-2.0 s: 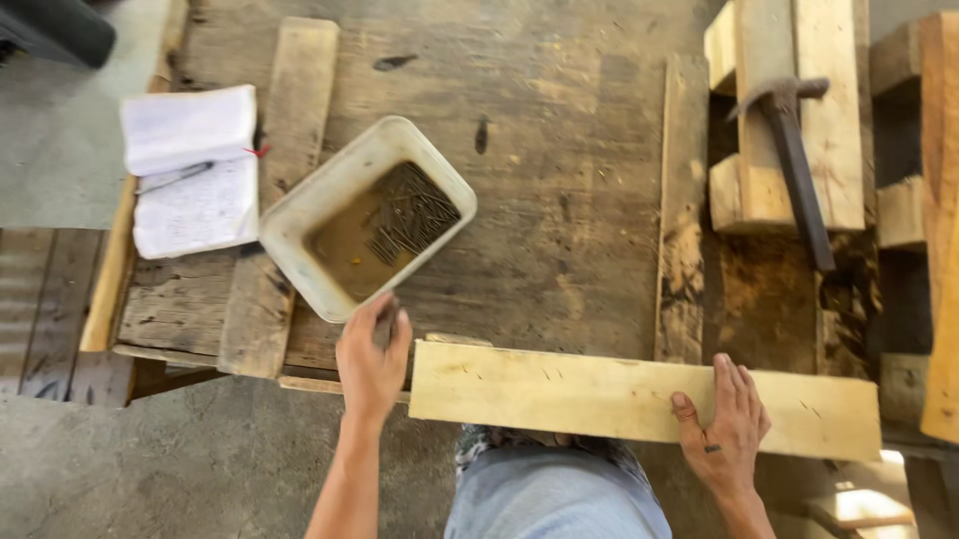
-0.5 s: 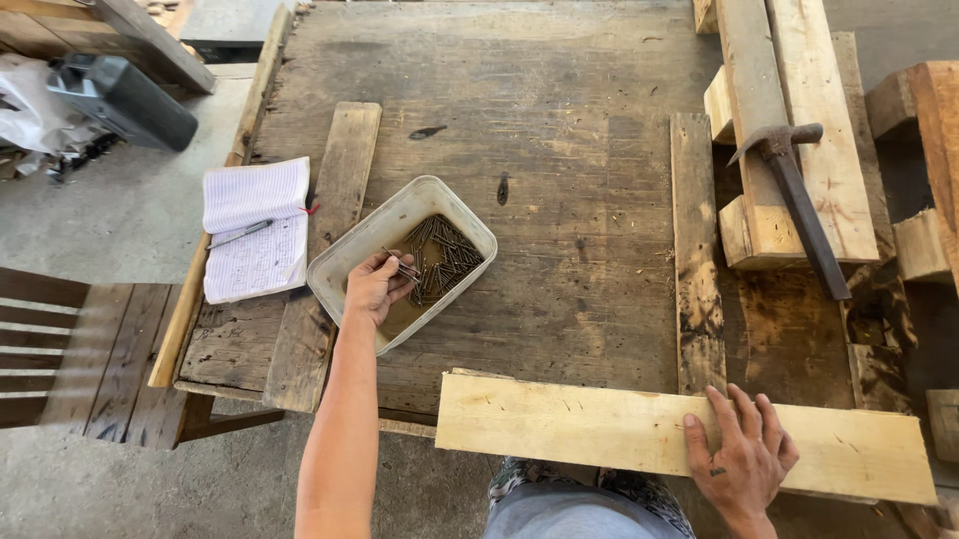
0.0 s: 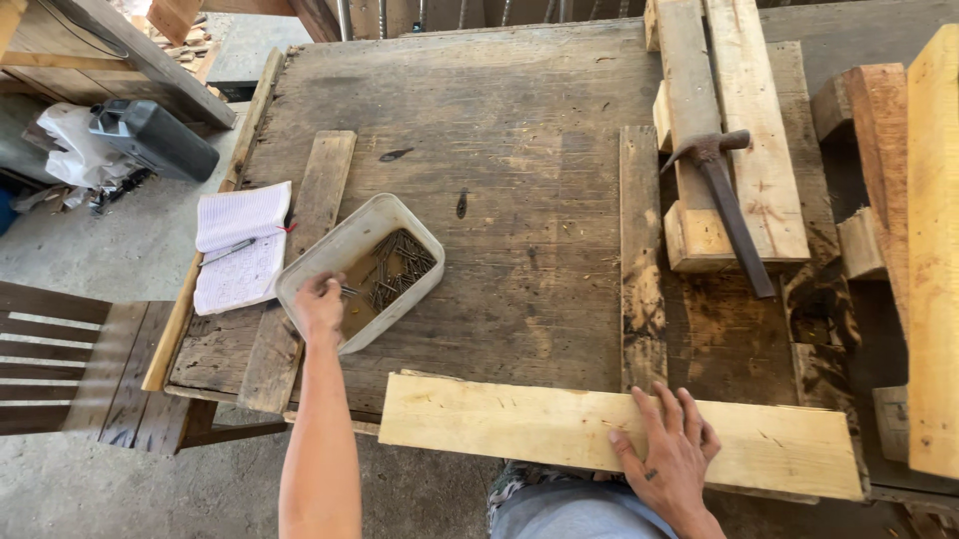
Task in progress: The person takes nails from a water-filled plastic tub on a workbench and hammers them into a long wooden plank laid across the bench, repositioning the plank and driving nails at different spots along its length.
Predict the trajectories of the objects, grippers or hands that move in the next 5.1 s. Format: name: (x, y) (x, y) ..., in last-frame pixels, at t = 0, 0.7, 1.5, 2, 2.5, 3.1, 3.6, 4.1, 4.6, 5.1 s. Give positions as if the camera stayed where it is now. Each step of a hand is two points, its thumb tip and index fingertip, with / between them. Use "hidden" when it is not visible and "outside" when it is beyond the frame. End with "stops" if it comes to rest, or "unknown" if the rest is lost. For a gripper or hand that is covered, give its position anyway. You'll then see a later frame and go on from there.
claw hammer with dark handle: (724, 202) (716, 179) (724, 492) outside outside outside outside outside outside outside
handful of nails: (339, 289) (448, 349) (631, 450) hidden hidden (768, 453) (769, 456) hidden hidden hidden
left hand: (335, 268)/(335, 260) (467, 439)/(472, 426) (613, 414)/(637, 415) (647, 429)/(643, 454) outside/(749, 535) (801, 455)/(799, 448) (805, 464)/(803, 454) (802, 462)/(802, 457) (771, 496)/(757, 385) (724, 487)/(741, 387)
right hand: (614, 434)/(638, 390) (716, 232)/(743, 207) (636, 504)/(685, 494) (680, 535)/(726, 525) outside outside outside outside outside outside

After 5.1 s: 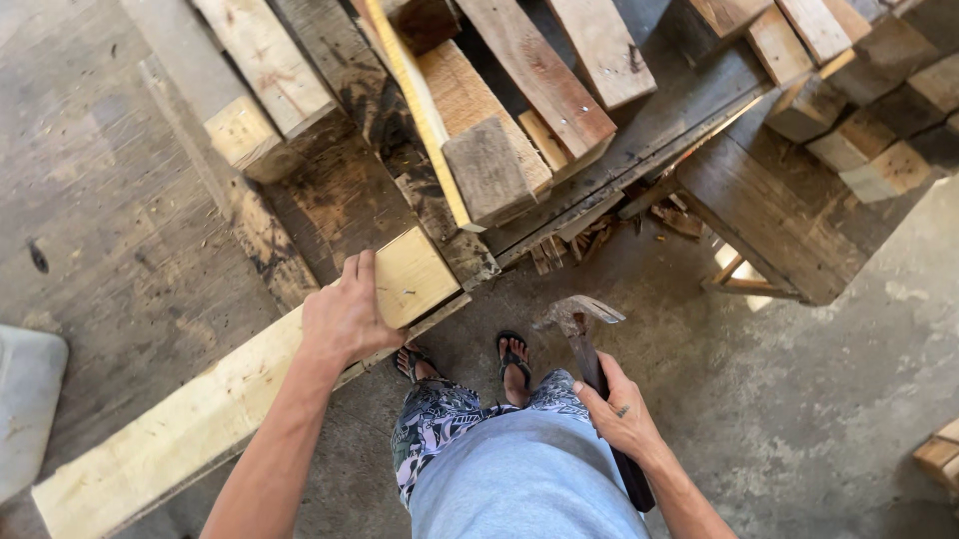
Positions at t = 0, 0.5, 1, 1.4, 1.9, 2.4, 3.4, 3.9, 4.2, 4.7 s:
claw hammer with dark handle: (598, 389) (611, 391) (609, 400) (596, 400) (600, 410) (601, 410) (563, 369) (514, 353) (516, 350) (547, 351)
right hand: (576, 385)/(581, 357) (590, 388)/(598, 363) (587, 396)/(596, 371) (576, 401)/(582, 375) (577, 409)/(587, 381) (579, 406)/(588, 379) (546, 370)/(544, 347) (500, 345)/(498, 331) (500, 342)/(498, 325) (529, 350)/(531, 330)

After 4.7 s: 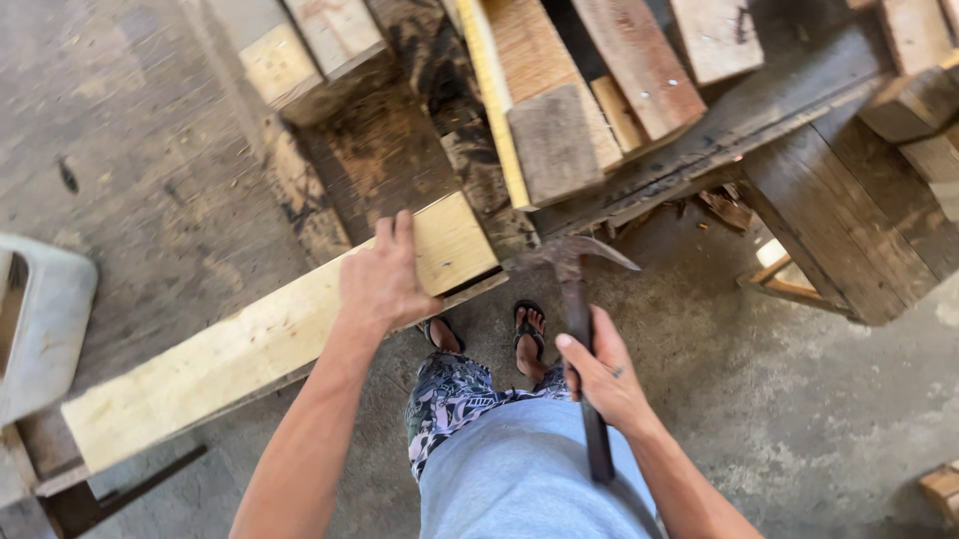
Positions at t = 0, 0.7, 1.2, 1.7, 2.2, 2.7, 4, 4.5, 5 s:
claw hammer with dark handle: (580, 341) (593, 331) (598, 326) (592, 369) (737, 320) (591, 283) (568, 270) (556, 240) (545, 214)
long pale wooden plank: (288, 329) (278, 334) (275, 336) (274, 335) (260, 339) (263, 335) (264, 330) (290, 303) (289, 302)
left hand: (429, 310)/(398, 213) (442, 293)/(418, 202) (448, 295)/(420, 206) (449, 287)/(423, 201) (448, 282)/(419, 198) (452, 272)/(426, 198) (455, 267)/(416, 187) (458, 271)/(409, 177) (376, 219)/(344, 191)
right hand: (561, 338)/(565, 317) (578, 350)/(578, 307) (587, 348)/(590, 305) (644, 376)/(624, 338) (660, 336)/(721, 288) (586, 317)/(600, 308) (554, 297)/(575, 290) unknown

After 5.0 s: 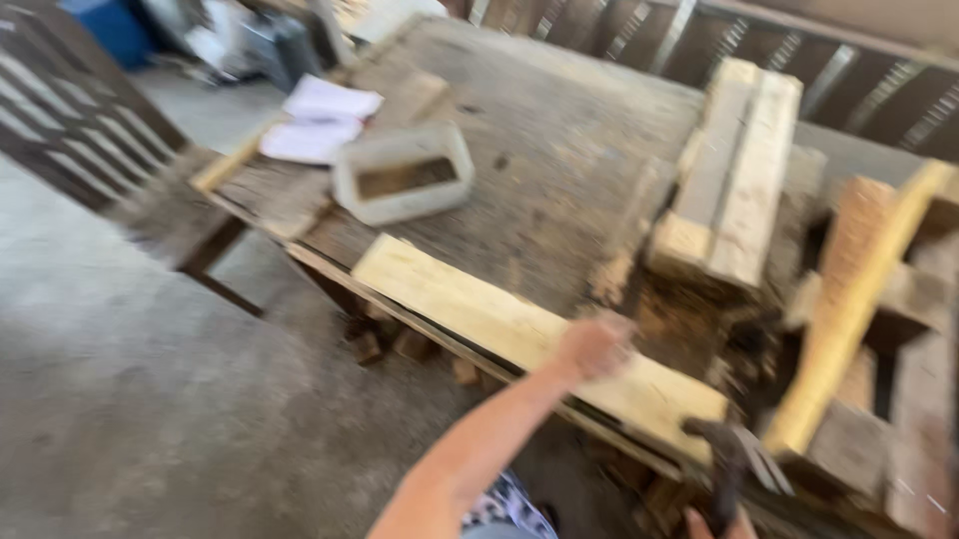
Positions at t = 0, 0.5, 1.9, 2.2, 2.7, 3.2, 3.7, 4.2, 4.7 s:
claw hammer with dark handle: (727, 487) outside outside (715, 531) (734, 392) (684, 383) (701, 402) (687, 388) (533, 333)
long pale wooden plank: (532, 338) (498, 331) (497, 329) (501, 331) (538, 340) (503, 348) (521, 356) (514, 348) (501, 338)
small wooden block: hidden (418, 249) (418, 249) (418, 249) (418, 249) (423, 264) (421, 267) (420, 266) (401, 277)
left hand: (642, 364)/(636, 331) (625, 358)/(601, 361) (625, 353)/(603, 362) (628, 351)/(608, 360) (592, 323)/(590, 319) (414, 258)/(418, 251) (413, 265)/(417, 262) (416, 256)/(421, 266) (419, 266)/(421, 283)
right hand: (697, 503)/(716, 496) outside outside outside (708, 421)/(722, 415) (667, 400)/(690, 405) (670, 403)/(698, 407) (670, 392)/(699, 377) (520, 342)/(545, 323)

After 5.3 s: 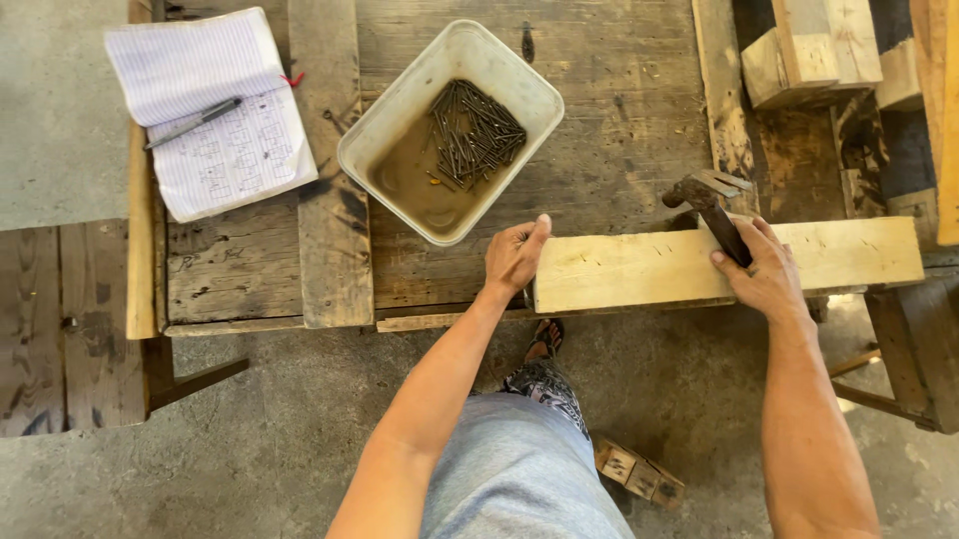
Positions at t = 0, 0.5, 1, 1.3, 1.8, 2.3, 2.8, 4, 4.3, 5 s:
claw hammer with dark handle: (727, 235) (708, 401) (621, 379) (611, 379) (617, 391) (620, 395) (639, 403) (635, 420) (663, 419) (655, 371)
long pale wooden plank: (727, 264) (721, 264) (734, 266) (732, 267) (733, 265) (728, 266) (726, 270) (726, 270) (717, 273) (708, 272)
small wooden block: (529, 292) (519, 275) hidden hidden hidden hidden hidden hidden hidden hidden
left hand: (552, 210)/(545, 244) (509, 214)/(520, 232) (537, 243)/(530, 232) (533, 243)/(537, 249) (535, 240)/(536, 248) (532, 239)/(529, 258) (527, 240)/(531, 248) (530, 246)/(531, 255) (527, 249)/(532, 253) (538, 266)/(530, 252)
right hand: (707, 251)/(725, 212) (708, 399)/(697, 378) (629, 354)/(620, 351) (607, 348)/(603, 346) (611, 357)/(605, 354) (614, 369)/(606, 362) (635, 377)/(628, 371) (619, 405)/(620, 402) (636, 419)/(650, 403) (632, 372)/(650, 357)

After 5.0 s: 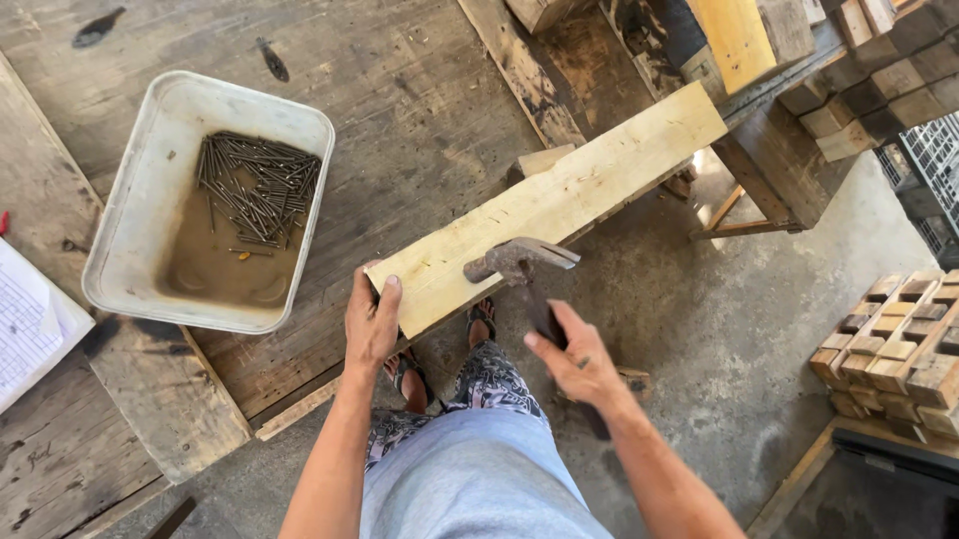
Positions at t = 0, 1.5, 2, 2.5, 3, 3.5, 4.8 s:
claw hammer with dark handle: (547, 322) (534, 234) (536, 232) (539, 230) stops
left hand: (396, 279)/(385, 266) (388, 275)/(385, 275) (430, 341)/(370, 266) stops
right hand: (527, 334)/(538, 310) (520, 254)/(538, 209) (521, 253)/(539, 210) (526, 250)/(542, 208) stops

